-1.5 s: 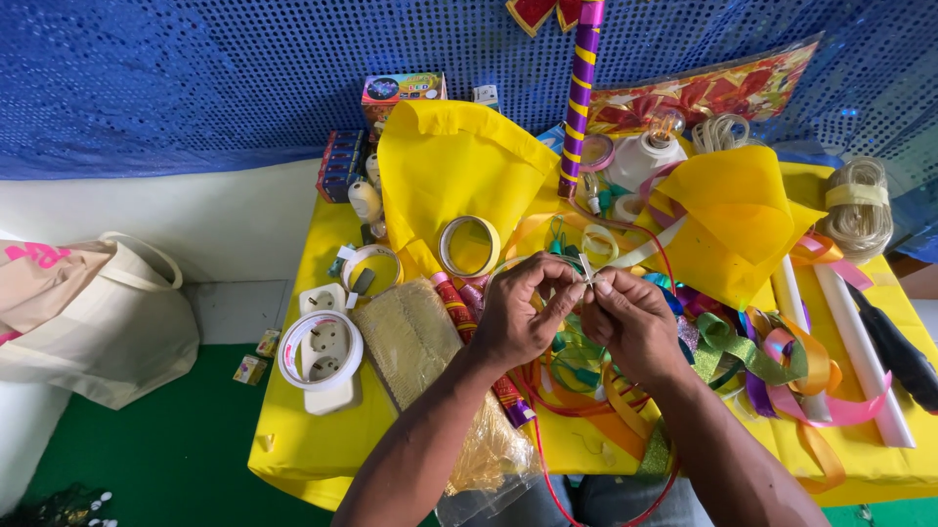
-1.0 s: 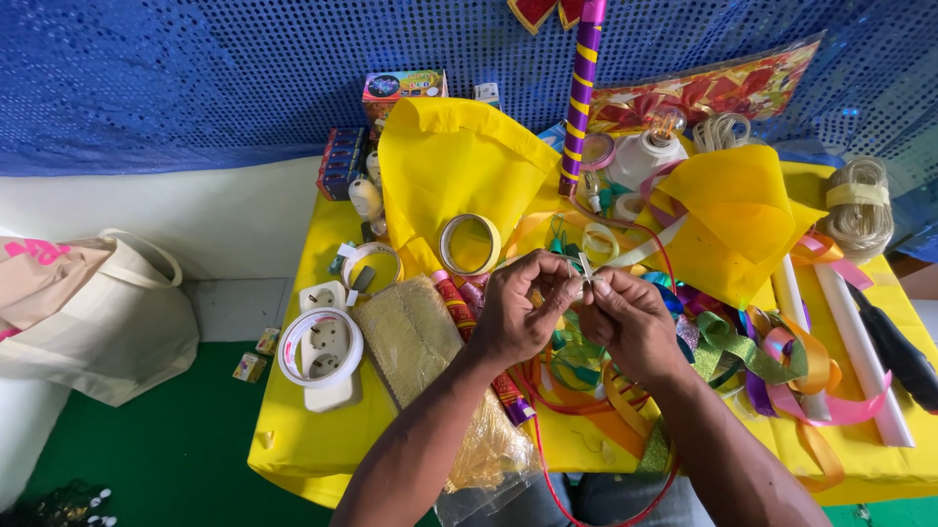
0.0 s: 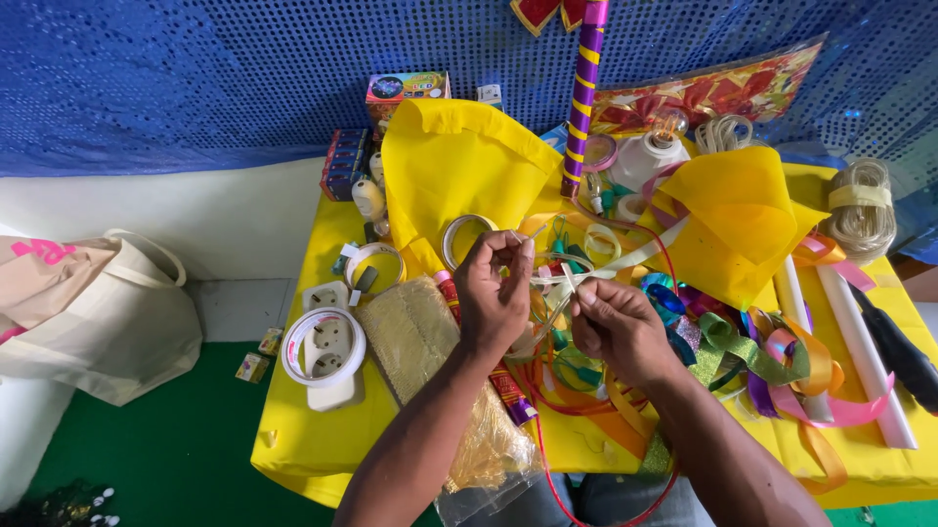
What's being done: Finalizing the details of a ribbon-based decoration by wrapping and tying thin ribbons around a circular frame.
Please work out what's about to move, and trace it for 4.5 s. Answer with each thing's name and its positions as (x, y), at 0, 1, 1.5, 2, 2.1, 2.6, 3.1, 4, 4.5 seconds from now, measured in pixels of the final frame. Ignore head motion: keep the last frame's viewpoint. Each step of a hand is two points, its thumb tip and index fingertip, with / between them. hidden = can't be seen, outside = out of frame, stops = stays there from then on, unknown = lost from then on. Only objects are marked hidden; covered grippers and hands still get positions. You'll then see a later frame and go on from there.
translucent white electrical wire: (548, 281) (578, 282) (585, 287) (580, 283) (573, 285) (583, 277) (594, 273) (586, 298) (587, 306)
thin metal cutter blade: (570, 280) (586, 266) (588, 267) (584, 269) (580, 270) (613, 254) (619, 245) (600, 251) (604, 265)
left hand: (529, 245)/(528, 248) (574, 270)/(568, 267) (574, 277)/(582, 271) (573, 272)/(575, 266) (566, 270)/(565, 263) (576, 269)/(571, 264) (580, 276)/(584, 273) (586, 288)/(584, 284) (583, 307)/(584, 303)
right hand: (584, 292)/(572, 310) (595, 272)/(590, 278) (596, 278)/(592, 280) (587, 279)/(589, 284) (589, 279)/(591, 285) (614, 275)/(624, 255) (617, 270)/(605, 274) (608, 280)/(599, 288) (606, 294)/(599, 299)

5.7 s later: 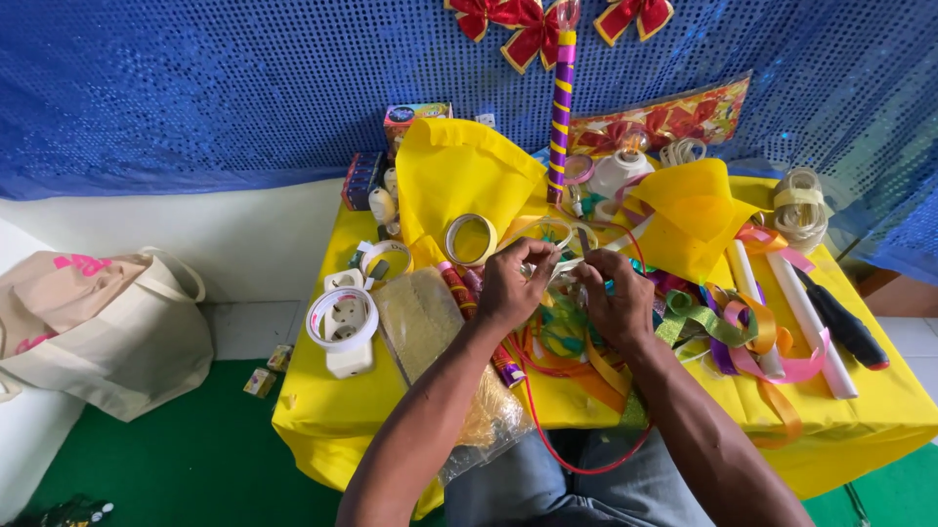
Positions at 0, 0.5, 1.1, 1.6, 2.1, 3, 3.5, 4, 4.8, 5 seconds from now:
thin metal cutter blade: (585, 244) (572, 255) (571, 254) (575, 251) (571, 252) (570, 255) (567, 253) (579, 251) (571, 256) (571, 256)
left hand: (558, 252)/(555, 254) (560, 258)/(554, 256) (563, 263)/(563, 260) (559, 263)/(559, 258) (558, 266)/(560, 260) (563, 265)/(559, 263) (552, 260)/(562, 260) (534, 248)/(536, 242) (558, 265)/(560, 259) (559, 266)/(562, 263)
right hand: (587, 265)/(589, 257) (580, 265)/(579, 262) (581, 265)/(576, 260) (584, 266)/(581, 258) (583, 268)/(579, 261) (576, 267)/(572, 265) (575, 266)/(570, 267) (590, 265)/(586, 261) (583, 265)/(578, 264) (582, 266)/(577, 265)

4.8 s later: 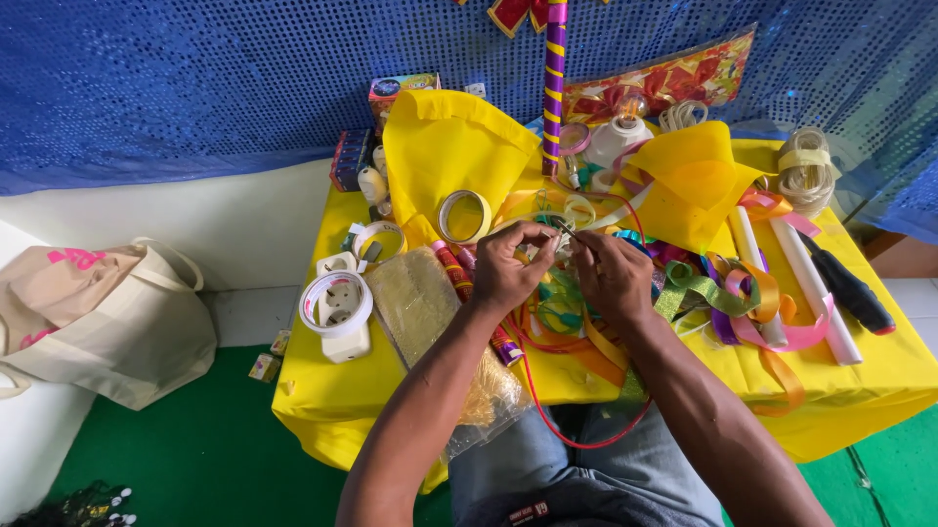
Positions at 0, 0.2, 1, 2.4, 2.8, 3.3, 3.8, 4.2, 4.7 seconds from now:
thin metal cutter blade: (566, 230) (566, 230) (566, 233) (569, 227) (566, 230) (569, 231) (572, 233) (590, 214) (625, 178)
left hand: (553, 240)/(554, 234) (553, 241)/(557, 237) (560, 242)/(562, 240) (552, 240)/(548, 231) (555, 239)/(555, 235) (557, 241)/(564, 242) (541, 228)/(545, 225) (551, 228)/(548, 222) (536, 223)/(536, 219)
right hand: (578, 239)/(574, 237) (578, 240)/(572, 239) (577, 237)/(572, 241) (576, 239)/(574, 239) (570, 242)/(570, 241) (574, 241)/(571, 240) (570, 243)/(569, 241) (598, 230)/(596, 222) (619, 191)/(617, 203)

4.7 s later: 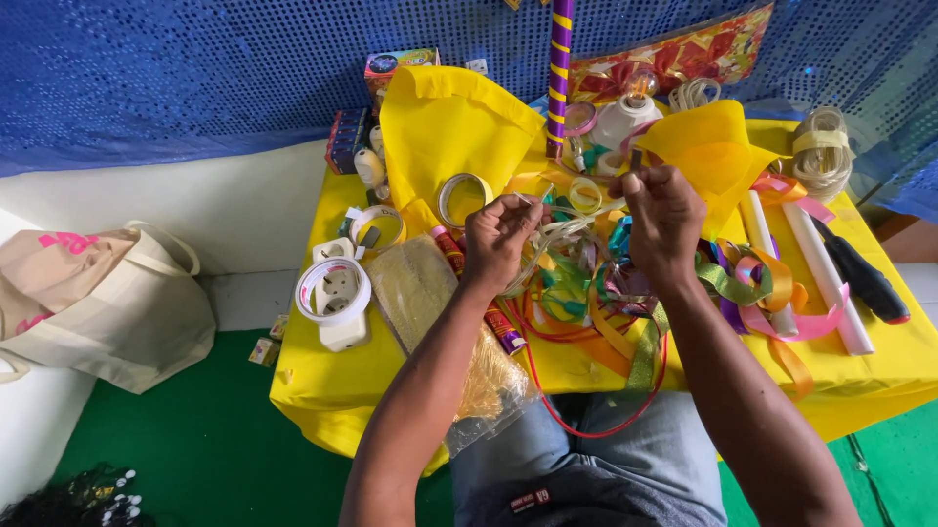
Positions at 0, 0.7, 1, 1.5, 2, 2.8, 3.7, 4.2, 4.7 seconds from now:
translucent white electrical wire: (561, 230) (570, 231) (569, 230) (571, 228) (571, 229) (580, 230) (569, 229) stops
thin metal cutter blade: (635, 161) (577, 321) (569, 351) (577, 349) (577, 349) (577, 349) (577, 349) (571, 351) (577, 345)
left hand: (540, 209)/(540, 204) (559, 224)/(560, 219) (558, 224)/(560, 218) (563, 231)/(565, 222) (567, 229)/(571, 228) (575, 238)/(576, 241) (554, 224)/(552, 223) stops
right hand: (628, 176)/(626, 188) (602, 333)/(599, 322) (583, 352)/(582, 352) (578, 313)/(580, 314) (588, 224)/(585, 240) (596, 230)/(587, 238) (583, 353)/(589, 348) (589, 352)/(596, 348) (584, 353)/(588, 350)

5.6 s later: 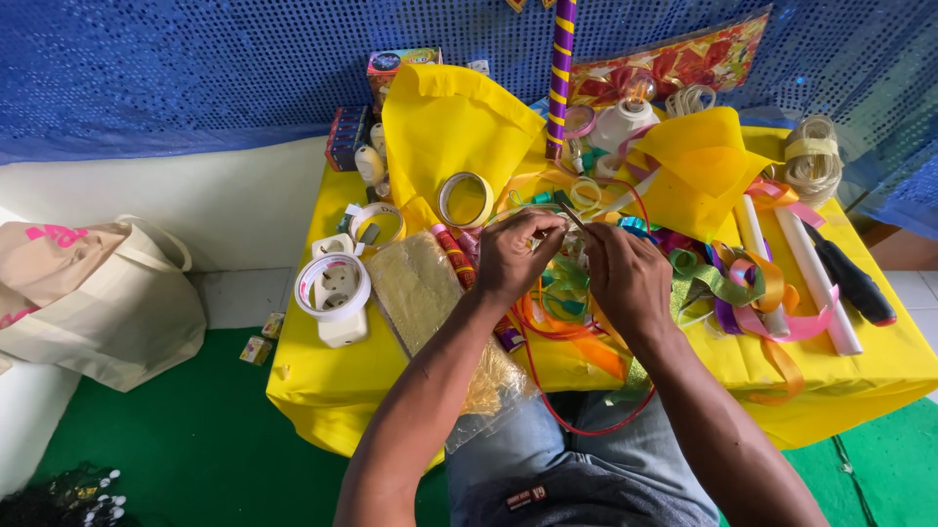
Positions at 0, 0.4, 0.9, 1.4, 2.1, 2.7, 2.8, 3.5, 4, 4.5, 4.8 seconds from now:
thin metal cutter blade: (573, 217) (576, 217) (571, 212) (579, 228) (581, 232) (575, 216) (575, 215) (576, 216) (581, 226) (583, 239) (585, 244)
right hand: (590, 232)/(586, 229) (590, 240)/(585, 235) (584, 234)/(578, 231) (584, 252)/(580, 248) (592, 246)/(579, 246) (586, 234)/(571, 235) (586, 234)/(572, 235) (589, 235)/(575, 239) (591, 242)/(579, 242) (593, 255)/(583, 250) (594, 266)/(582, 260)

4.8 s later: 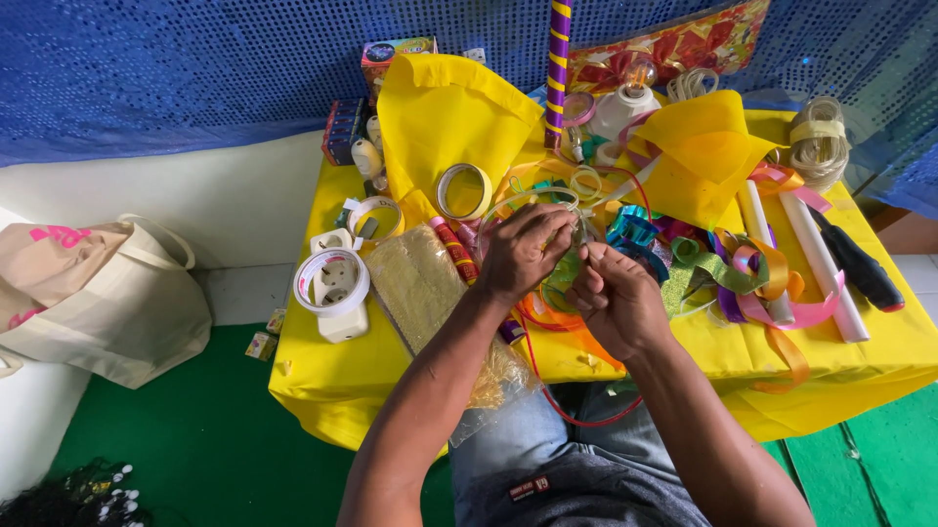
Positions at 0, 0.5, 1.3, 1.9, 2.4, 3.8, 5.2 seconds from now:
translucent white electrical wire: (569, 208) (569, 216) (570, 233) stops
thin metal cutter blade: (583, 234) (598, 237) (567, 210) (565, 209) (563, 212) (576, 319) (576, 336)
left hand: (572, 221)/(576, 220) (558, 213)/(558, 215) (563, 219)/(563, 215) (561, 219)/(561, 216) (560, 216)/(561, 216) (551, 212)/(551, 210) (567, 228)/(563, 224)
right hand: (593, 256)/(581, 251) (602, 260)/(589, 261) (585, 221)/(577, 223) (584, 222)/(579, 223) (582, 219)/(577, 223) (599, 316)/(589, 321) (586, 208)/(581, 207)

